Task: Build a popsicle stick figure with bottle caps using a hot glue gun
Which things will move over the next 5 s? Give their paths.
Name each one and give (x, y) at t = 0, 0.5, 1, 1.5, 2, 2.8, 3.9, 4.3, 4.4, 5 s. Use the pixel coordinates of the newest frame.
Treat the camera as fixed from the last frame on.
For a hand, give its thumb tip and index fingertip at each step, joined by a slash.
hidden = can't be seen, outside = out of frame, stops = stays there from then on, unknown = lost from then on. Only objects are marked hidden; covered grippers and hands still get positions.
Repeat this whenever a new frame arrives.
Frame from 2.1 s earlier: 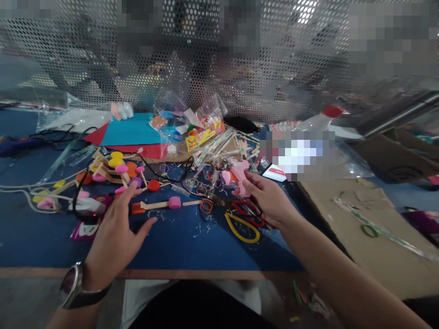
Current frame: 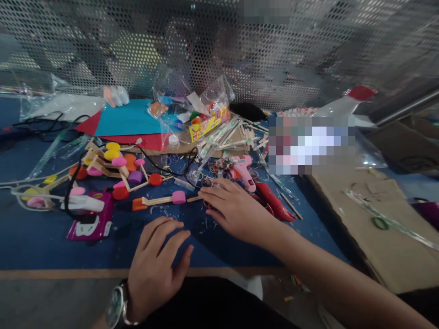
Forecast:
short flat popsicle stick: (194, 198) (201, 226) (192, 240) (195, 234) (191, 235) (191, 238) (190, 236) (190, 236) (189, 234) (180, 225)
long thin wooden stick: hidden hidden hidden hidden hidden hidden (184, 192) (179, 186) (178, 181) (210, 201)
left hand: (183, 240)/(190, 234) (185, 240)/(190, 234) (184, 236)/(192, 244) (185, 237)/(188, 246) (186, 239)/(184, 256) (185, 241)/(183, 258) (186, 241)/(183, 259) (186, 241)/(182, 259) (185, 240)/(182, 258) (177, 230)/(175, 248)
right hand: (206, 208)/(196, 198) (208, 224)/(198, 223) (203, 238)/(194, 241) (218, 217)/(203, 220) (214, 203)/(212, 202) (203, 189)/(201, 193) (189, 191)/(192, 190) (188, 185)/(188, 184) (186, 181)/(187, 180) (207, 187)/(211, 197)

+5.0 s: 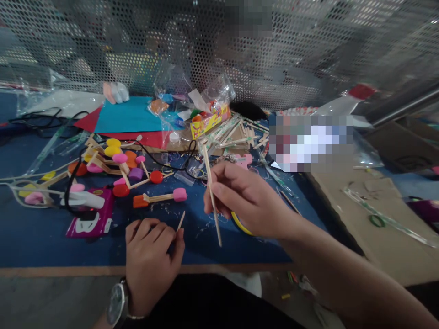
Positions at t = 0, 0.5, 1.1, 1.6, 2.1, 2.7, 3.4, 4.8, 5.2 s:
short flat popsicle stick: (181, 222) (182, 244) (176, 232) (195, 166) stops
long thin wooden stick: (213, 196) (192, 242) (187, 224) (212, 220) (209, 228) (219, 230) (224, 234) (233, 246) (240, 247)
red utility knife: (272, 195) (272, 195) (272, 195) (272, 195) (272, 195) (280, 193) (332, 222) (340, 219) (336, 223)
left hand: (179, 227)/(176, 244) (182, 247)/(184, 270) (182, 266)/(179, 266) (200, 277)/(189, 259) (195, 252)/(194, 255) (202, 251)/(200, 246) (206, 252)/(201, 247) (208, 254)/(213, 252) (210, 249)/(218, 247)
right hand: (210, 182)/(214, 192) (196, 251)/(184, 242) (191, 231)/(187, 234) (205, 208)/(197, 218) (252, 220)/(241, 216) (287, 199)/(281, 189) (367, 230)/(329, 217) (345, 235)/(345, 210) (346, 241)/(338, 214)

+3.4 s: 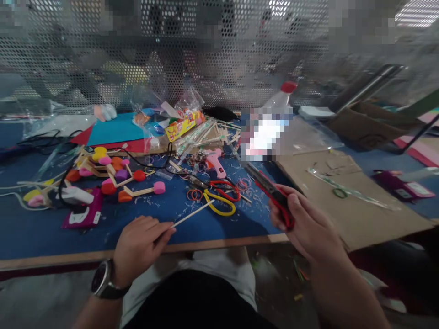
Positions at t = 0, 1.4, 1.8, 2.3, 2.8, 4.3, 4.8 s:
short flat popsicle stick: (175, 166) (175, 166) (175, 166) (175, 166) (175, 166) (225, 205) (244, 200)
long thin wooden stick: (191, 215) (198, 222) (206, 224) (199, 216) (180, 229) (197, 256) (204, 253)
red utility knife: (272, 193) (290, 194) (286, 196) (301, 205) (170, 161) (249, 215) (258, 209)
left hand: (173, 228)/(174, 227) (174, 228)/(181, 228) (178, 226)/(186, 224) (178, 228)/(183, 226) (160, 237)/(169, 236) (179, 254)/(186, 254) (176, 253)/(191, 258)
right hand: (287, 192)/(272, 189) (291, 205)/(292, 185) (290, 208)/(286, 189) (276, 202)/(280, 205) (174, 168)/(176, 167) (224, 211)/(232, 218) (232, 208)/(247, 213)

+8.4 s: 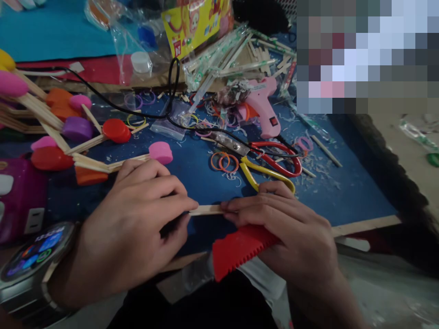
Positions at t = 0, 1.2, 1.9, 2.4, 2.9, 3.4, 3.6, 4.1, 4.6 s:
short flat popsicle stick: (205, 209) (205, 201) (208, 200) (206, 199) (206, 196) stops
long thin wooden stick: (218, 214) (217, 205) (243, 205) (235, 204) (229, 200) (223, 200) stops
red utility knife: (237, 251) (231, 235) (282, 180) (267, 238) (245, 229) (239, 228) stops
yellow-handled scissors: (257, 172) (259, 170) (263, 149) (266, 151) stops
left hand: (188, 208)/(196, 216) (186, 199)/(187, 213) (188, 199)/(189, 211) (186, 197)/(187, 210) (187, 195)/(189, 205) (184, 194)/(191, 205) (185, 194)/(191, 204) (187, 197)/(187, 208) (187, 197)/(187, 206)
right hand: (238, 215)/(234, 229) (238, 206)/(232, 218) (285, 172)/(285, 180) (249, 207)/(266, 224) (245, 202)/(244, 215) (242, 202)/(238, 214) (244, 202)/(238, 215) stops

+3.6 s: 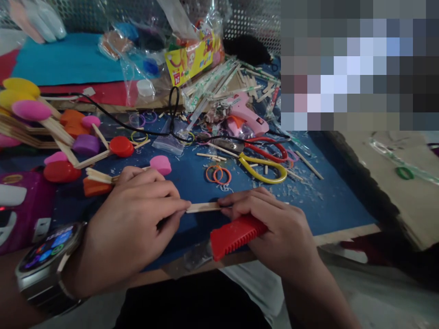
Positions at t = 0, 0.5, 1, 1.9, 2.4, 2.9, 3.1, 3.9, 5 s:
long thin wooden stick: (218, 210) (218, 209) (217, 209) (215, 209) (215, 208) (216, 208) (216, 208) (216, 209) (245, 209)
red utility knife: (233, 237) (233, 235) (232, 237) (231, 235) (231, 236) (231, 235) (231, 236) (230, 235) (287, 210)
left hand: (184, 205)/(190, 214) (186, 208)/(186, 218) (186, 207)/(186, 216) (188, 208)/(182, 223) (189, 208)/(181, 223) (186, 207)/(183, 216) (187, 205)/(185, 213) (200, 205)/(203, 206) (198, 208)/(212, 214)
right hand: (238, 212)/(232, 224) (237, 211)/(230, 222) (240, 213)/(231, 223) (240, 211)/(232, 223) (240, 212)/(233, 223) (239, 209)/(233, 222) (239, 208)/(233, 222) (248, 217)/(236, 224) (291, 230)/(275, 210)

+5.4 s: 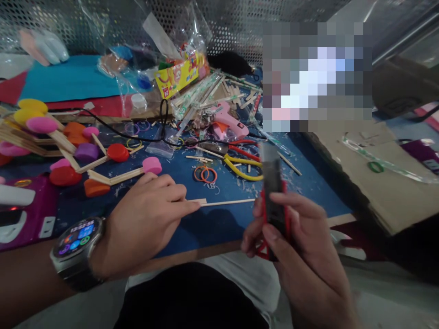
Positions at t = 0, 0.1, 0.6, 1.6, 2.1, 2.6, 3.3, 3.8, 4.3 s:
red utility knife: (275, 206) (277, 214) (258, 253) (237, 238) (232, 248) (231, 250) (227, 258) (226, 261) (226, 263)
left hand: (185, 203)/(201, 208) (185, 202)/(199, 208) (182, 199)/(196, 175) (188, 201)/(199, 206) (189, 202)/(197, 208) (188, 204)/(195, 208) (187, 206)/(198, 208) (187, 207)/(199, 208) (190, 211)/(200, 209)
right hand: (268, 222)/(264, 198) (284, 230)/(264, 207) (239, 272)/(236, 248) (227, 226)/(216, 226) (220, 231)/(212, 236) (220, 231)/(211, 237) (215, 237)/(206, 243) (215, 240)/(205, 245) (212, 242)/(204, 249)

